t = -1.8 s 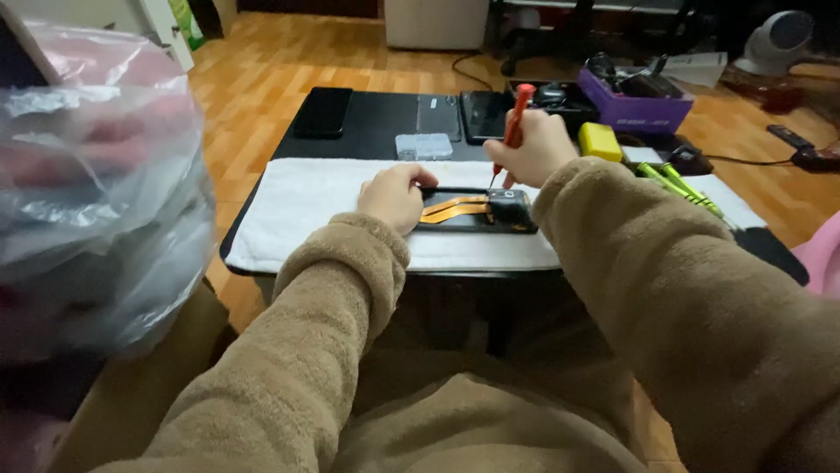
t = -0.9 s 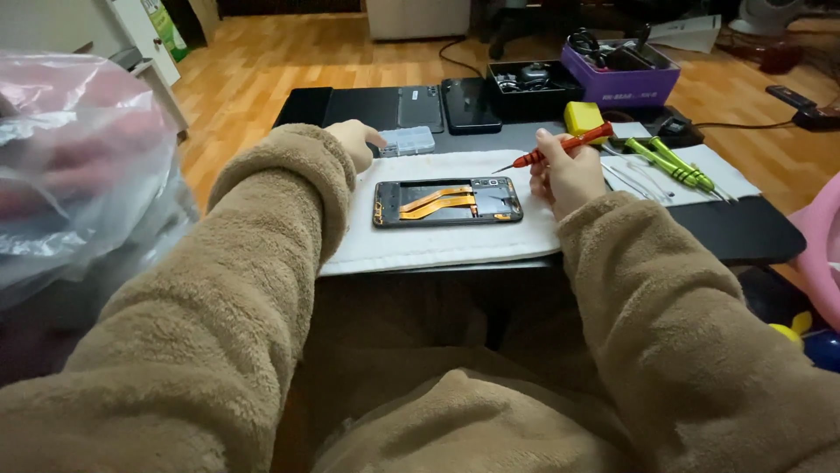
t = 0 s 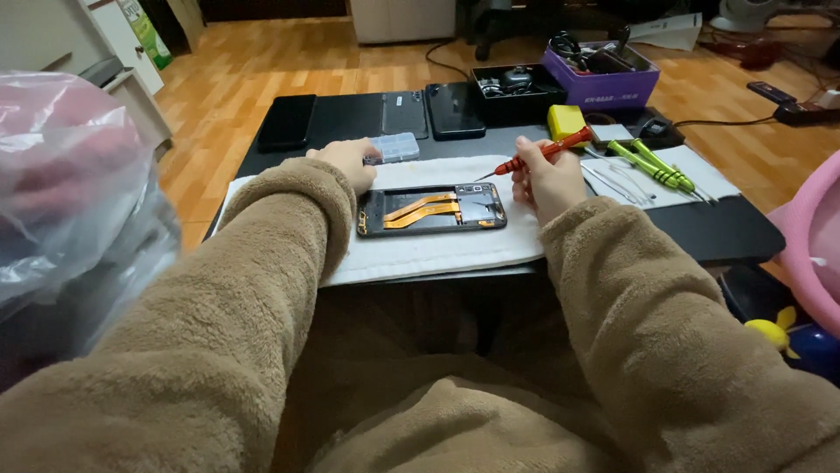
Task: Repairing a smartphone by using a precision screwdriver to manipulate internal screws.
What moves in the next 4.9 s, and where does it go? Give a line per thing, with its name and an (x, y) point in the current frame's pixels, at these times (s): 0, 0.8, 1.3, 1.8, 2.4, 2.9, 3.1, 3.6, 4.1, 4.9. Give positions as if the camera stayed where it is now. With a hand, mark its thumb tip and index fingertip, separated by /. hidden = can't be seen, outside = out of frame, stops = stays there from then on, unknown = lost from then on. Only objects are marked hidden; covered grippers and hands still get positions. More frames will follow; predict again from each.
red precision screwdriver: (541, 152) (540, 153) (536, 153) (538, 152) (538, 153) (538, 154) (539, 151) (543, 149) (545, 126) (513, 140)
left hand: (367, 167)/(379, 158) (371, 166)/(380, 160) (370, 164)/(377, 161) (369, 155)/(368, 156) (372, 160)/(365, 160) (372, 159)/(366, 161) (373, 160)/(368, 160) (368, 139)/(363, 141) (439, 164)/(436, 151) (448, 181)/(450, 170)
right hand: (518, 139)/(519, 154) (516, 141)/(517, 156) (514, 139)/(517, 154) (515, 140)/(514, 155) (514, 141)/(514, 154) (514, 140)/(514, 155) (513, 139)/(515, 154) (526, 128)/(514, 148) (513, 109)/(517, 129) (489, 127)/(482, 151)

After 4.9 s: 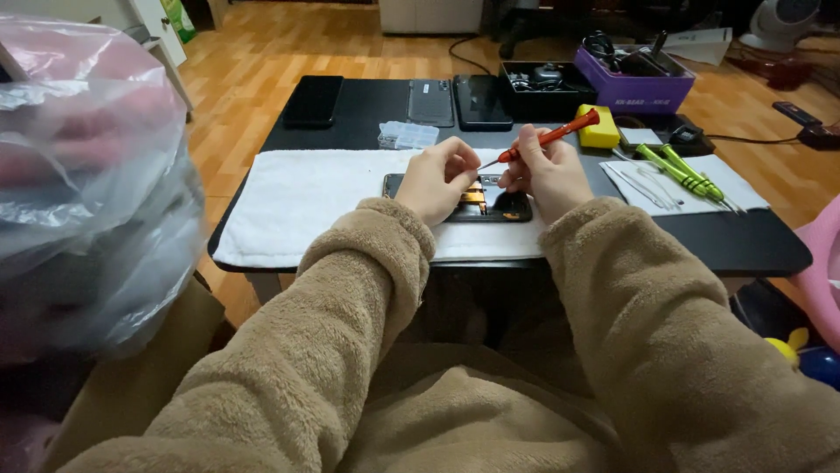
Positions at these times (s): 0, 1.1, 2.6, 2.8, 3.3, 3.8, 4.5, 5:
red precision screwdriver: (546, 138) (537, 142) (540, 110) (533, 110) stops
left hand: (476, 174)/(478, 164) (469, 177)/(475, 167) (482, 181)/(512, 156) (481, 181)/(511, 157) (489, 182)/(512, 161) (488, 181)/(513, 162) (524, 185)/(524, 175) (537, 165)/(529, 176)
right hand: (523, 123)/(513, 147) (504, 139)/(508, 152) (519, 136)/(526, 135) (512, 137)/(523, 136) (515, 139)/(521, 138) (513, 142)/(528, 148) (497, 125)/(523, 155) (503, 121)/(519, 138)

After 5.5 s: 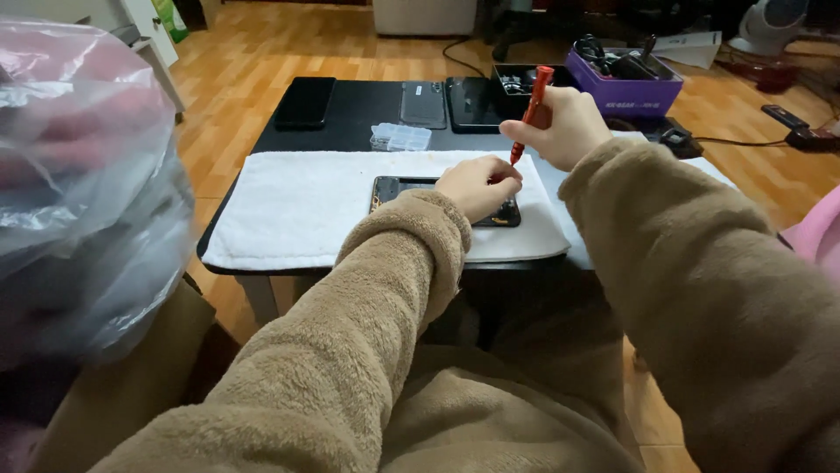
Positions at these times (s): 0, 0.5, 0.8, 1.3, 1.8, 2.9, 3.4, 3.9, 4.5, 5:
red precision screwdriver: (530, 114) (528, 116) (525, 116) (527, 117) (526, 114) (528, 117) (531, 116) (521, 118) (523, 116) (509, 115)
left hand: (516, 182)/(520, 182) (514, 167)/(519, 186) (518, 163)/(516, 189) (518, 160)/(516, 191) (515, 161)/(515, 193) (518, 168)/(525, 181) (513, 158)/(523, 182) stops
right hand: (504, 124)/(533, 132) (515, 120)/(517, 124) (500, 127)/(531, 132) (502, 140)/(519, 142) (511, 129)/(514, 126) (502, 120)/(526, 136) (520, 118)/(521, 120) (513, 130)/(505, 132) (488, 133)/(522, 140) (511, 123)/(496, 104)

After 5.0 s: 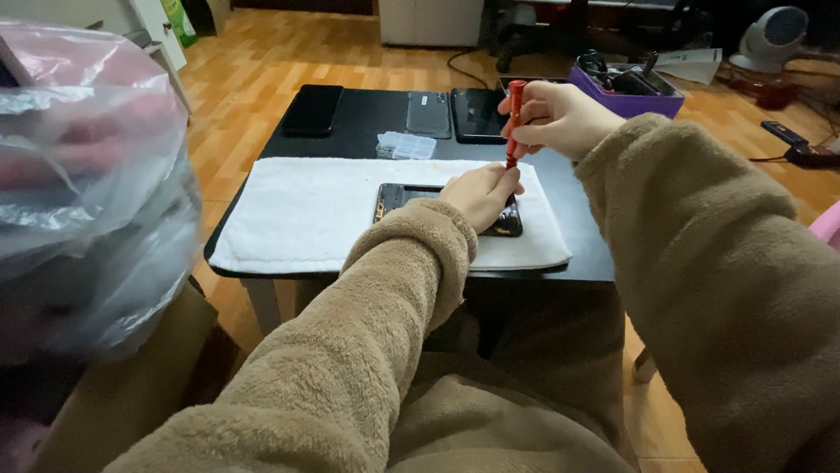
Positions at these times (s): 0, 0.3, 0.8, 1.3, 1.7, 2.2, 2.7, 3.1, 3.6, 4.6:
red precision screwdriver: (513, 126) (524, 126) (523, 128) (533, 129) (524, 130) (528, 128) (525, 128) (528, 127) (533, 128) (576, 158)
opened smartphone with orange flex cables: (417, 193) (417, 193) (417, 193) (417, 193) (417, 193) (417, 193) (417, 193) (417, 193) (417, 193) (474, 212)
left hand: (515, 169)/(518, 193) (515, 168)/(519, 195) (514, 168)/(518, 198) (523, 184)/(521, 198) (514, 176)/(519, 198) (528, 185)/(529, 193) (524, 182)/(528, 183) (504, 188)/(495, 174) (475, 186)/(493, 178) (498, 249)/(484, 170)
right hand: (515, 134)/(501, 115) (510, 134)/(526, 128) (520, 138)/(511, 139) (516, 128)/(534, 141) (519, 133)/(515, 126) (509, 128)/(534, 127) (515, 141)/(508, 125) (516, 143)/(519, 140) (507, 151)/(512, 153) (553, 138)/(554, 164)

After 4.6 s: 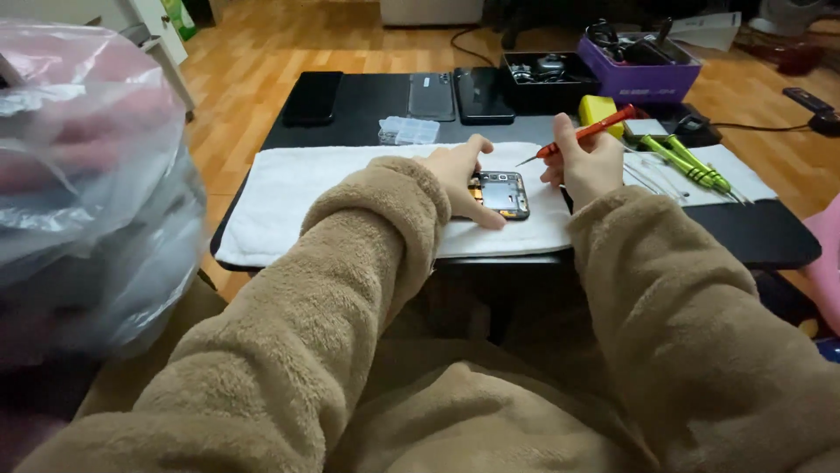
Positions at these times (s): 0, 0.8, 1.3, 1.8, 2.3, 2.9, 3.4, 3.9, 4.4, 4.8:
red precision screwdriver: (583, 134) (568, 139) stops
opened smartphone with orange flex cables: (478, 194) (431, 178) stops
left hand: (503, 231)/(487, 150) (416, 155)/(392, 139) (431, 143)/(399, 136) (432, 150)/(402, 148) (428, 152)/(398, 155) (432, 161)/(398, 156) (431, 156)/(400, 151) (402, 147)/(399, 148) stops
right hand: (558, 114)/(560, 141) (540, 124)/(551, 146) (539, 124)/(549, 145) (540, 124)/(548, 143) (538, 127)/(548, 144) stops

